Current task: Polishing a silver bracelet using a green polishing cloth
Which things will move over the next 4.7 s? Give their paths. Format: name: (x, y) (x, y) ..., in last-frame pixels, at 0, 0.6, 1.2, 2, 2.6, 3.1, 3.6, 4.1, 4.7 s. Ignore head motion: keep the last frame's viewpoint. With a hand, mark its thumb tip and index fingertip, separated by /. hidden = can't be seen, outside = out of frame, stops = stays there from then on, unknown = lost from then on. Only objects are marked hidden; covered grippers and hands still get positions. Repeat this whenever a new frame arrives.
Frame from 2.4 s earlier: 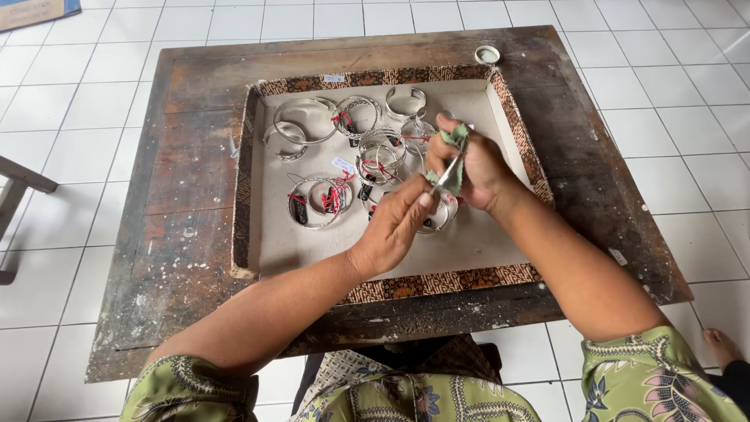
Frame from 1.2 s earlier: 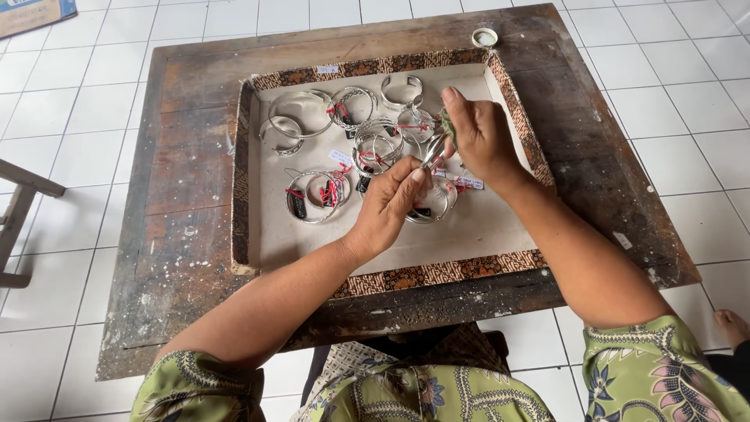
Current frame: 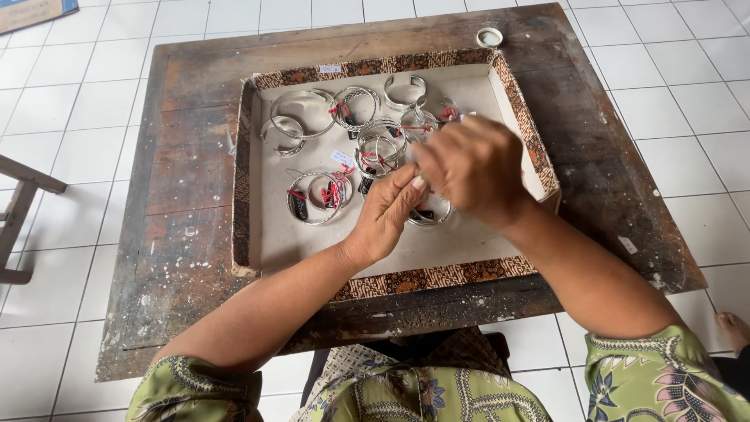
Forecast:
green polishing cloth: hidden (450, 152) hidden hidden (450, 149) (453, 148) (457, 147) (419, 173) (450, 136)
left hand: (419, 177)/(422, 201) (418, 191)/(434, 206) (413, 176)/(424, 197) (416, 175)/(418, 201) (416, 181)/(426, 206) (416, 171)/(429, 186) (417, 182)/(425, 200) (417, 179)/(423, 200) (419, 186)/(426, 208)
right hand: (411, 150)/(445, 167) (435, 104)/(452, 149) (399, 151)/(434, 161) (443, 108)/(454, 156) (434, 103)/(452, 146) (418, 122)/(443, 158) (453, 98)/(456, 147) (411, 144)/(438, 165) (454, 104)/(446, 152)

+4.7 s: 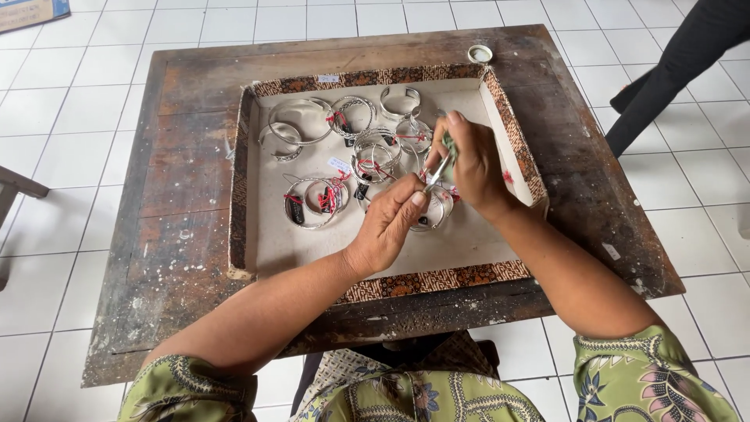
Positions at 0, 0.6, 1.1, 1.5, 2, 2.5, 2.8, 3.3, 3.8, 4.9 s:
silver bangle bracelet: (438, 172) (435, 176) (431, 180) (436, 173) (438, 168) (441, 164) (441, 164) (442, 165) (431, 177) (423, 159)
green polishing cloth: (448, 147) (440, 162) (435, 166) (446, 150) (448, 147) (449, 143) (450, 143) (452, 143) (431, 164) (444, 144)
left hand: (419, 193)/(424, 214) (417, 194)/(419, 213) (418, 194)/(421, 214) (416, 190)/(420, 214) (416, 186)/(417, 211) (417, 187)/(421, 211) (418, 187)/(420, 212) (419, 189)/(421, 212) (417, 188)/(419, 213) (396, 169)/(420, 165)
right hand: (452, 116)/(443, 162) (435, 131)/(436, 160) (447, 136)/(445, 166) (446, 122)/(447, 162) (414, 158)/(426, 166) (460, 110)/(447, 153) (414, 155)/(432, 168) (447, 110)/(451, 154) (440, 129)/(443, 166) (447, 110)/(437, 161)

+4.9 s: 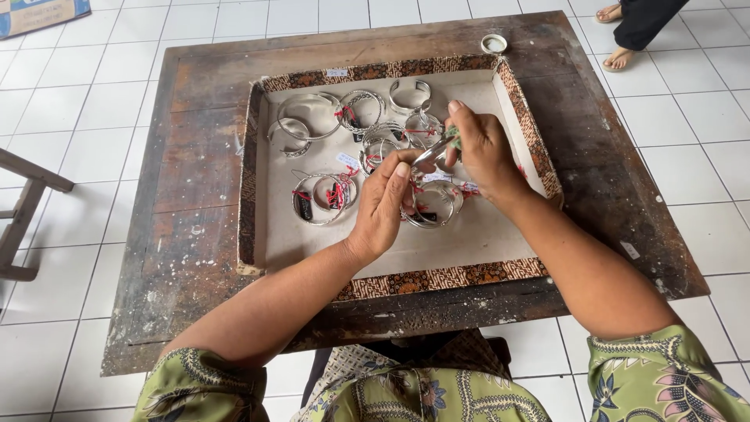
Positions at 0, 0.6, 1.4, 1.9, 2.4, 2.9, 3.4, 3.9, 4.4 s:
silver bangle bracelet: (430, 154) (436, 157) (440, 155) (444, 156) (448, 157) (432, 175) (436, 141) (432, 162) (440, 148)
green polishing cloth: (451, 137) (446, 139) (463, 143) (457, 149) (451, 154) (456, 148) (461, 142) (461, 138) (461, 134)
left hand: (402, 164)/(427, 160) (418, 171)/(426, 196) (417, 183)/(444, 183) (431, 178)/(438, 198) (430, 182)/(439, 203) (431, 179)/(431, 204) (418, 167)/(437, 190) (422, 166)/(432, 181) (422, 170)/(434, 195)
right hand: (455, 101)/(444, 155) (462, 110)/(449, 153) (459, 97)/(458, 152) (418, 149)/(446, 163) (436, 118)/(451, 156) (424, 140)/(448, 166) (451, 103)/(462, 145) (427, 128)/(454, 162) (462, 97)/(449, 145)

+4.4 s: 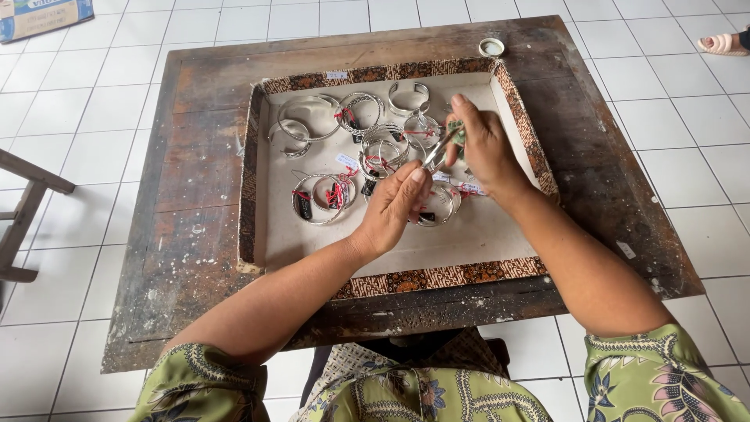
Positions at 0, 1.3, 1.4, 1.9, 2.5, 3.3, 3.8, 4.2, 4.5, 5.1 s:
silver bangle bracelet: (437, 149) (436, 162) (446, 155) (437, 162) (431, 147) (444, 152) (429, 149) (424, 165) (423, 157) (430, 177)
green polishing cloth: (457, 135) (438, 149) (462, 136) (441, 140) (434, 118) (428, 128) (431, 118) (423, 143) (415, 129) (420, 147)
left hand: (419, 170)/(431, 195) (425, 175)/(436, 194) (427, 176)/(437, 196) (425, 180)/(436, 203) (417, 165)/(430, 190) (423, 183)/(429, 196) (413, 161)/(420, 135) (422, 173)/(418, 145) (427, 182)/(409, 128) (424, 173)/(416, 136)
right hand: (458, 99)/(445, 146) (446, 110)/(460, 156) (463, 97)/(455, 149) (454, 108)/(458, 155) (440, 123)/(428, 118) (411, 130)/(418, 149) (434, 120)/(432, 126) (427, 127)/(414, 118) (419, 145)/(419, 128) (426, 133)/(420, 126)

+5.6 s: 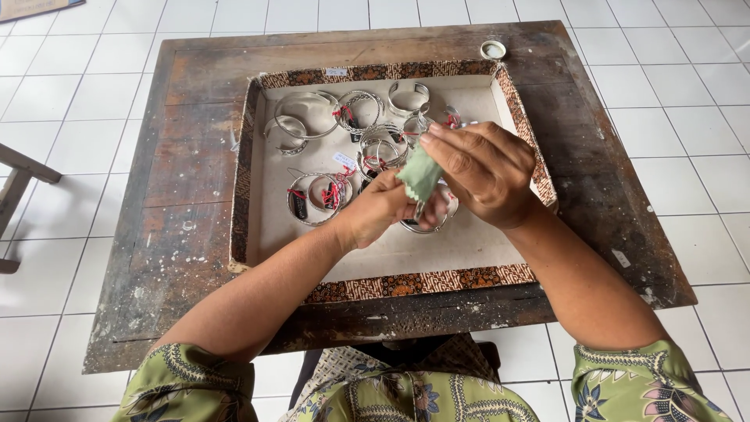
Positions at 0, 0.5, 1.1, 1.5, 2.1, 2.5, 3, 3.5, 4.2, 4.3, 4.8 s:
silver bangle bracelet: (421, 206) (410, 174) (450, 133) (433, 143) (428, 140) (426, 138) (426, 144) (427, 156) (429, 166) (430, 165) (442, 170)
green polishing cloth: (420, 172) (410, 133) (438, 118) (445, 117) (438, 113) (440, 117) (436, 126) (428, 134) (434, 129) (434, 130) (444, 147)
left hand: (426, 185)/(441, 191) (417, 165)/(422, 181) (430, 187)/(439, 161) (417, 162)/(429, 179) (410, 157)/(432, 175) (410, 157)/(424, 181) (407, 161)/(432, 177) (410, 163)/(423, 183) (400, 154)/(419, 181) (404, 157)/(421, 182) (428, 184)/(440, 197)
right hand: (438, 148)/(420, 137) (400, 148)/(403, 144) (425, 126)/(430, 126) (441, 110)/(441, 110) (444, 112)/(444, 114) (433, 124)/(435, 131) (440, 126)/(436, 129) (447, 129)/(428, 118) (434, 134)/(418, 136) (436, 137)/(420, 133) (444, 114)/(433, 153)

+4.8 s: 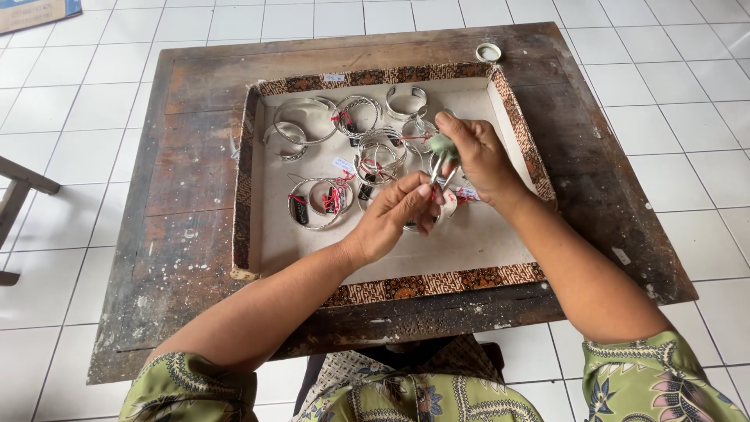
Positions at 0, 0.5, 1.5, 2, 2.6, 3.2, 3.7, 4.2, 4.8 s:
green polishing cloth: (442, 149) (449, 146) (456, 141) (425, 178) (452, 149) (456, 139) (426, 170) (459, 140) (417, 183)
left hand: (427, 186)/(439, 199) (421, 185)/(433, 197) (433, 193)/(442, 203) (427, 194)/(436, 207) (441, 199)/(450, 213) (432, 197)/(444, 208) (431, 193)/(445, 207) (430, 197)/(437, 212) (428, 193)/(433, 213)
right hand: (441, 116)/(431, 155) (449, 113)/(444, 153) (453, 111)/(439, 142) (421, 150)/(437, 184) (455, 114)/(440, 159) (448, 120)/(450, 162) (426, 139)/(447, 176) (448, 116)/(458, 158) (419, 163)/(438, 184)

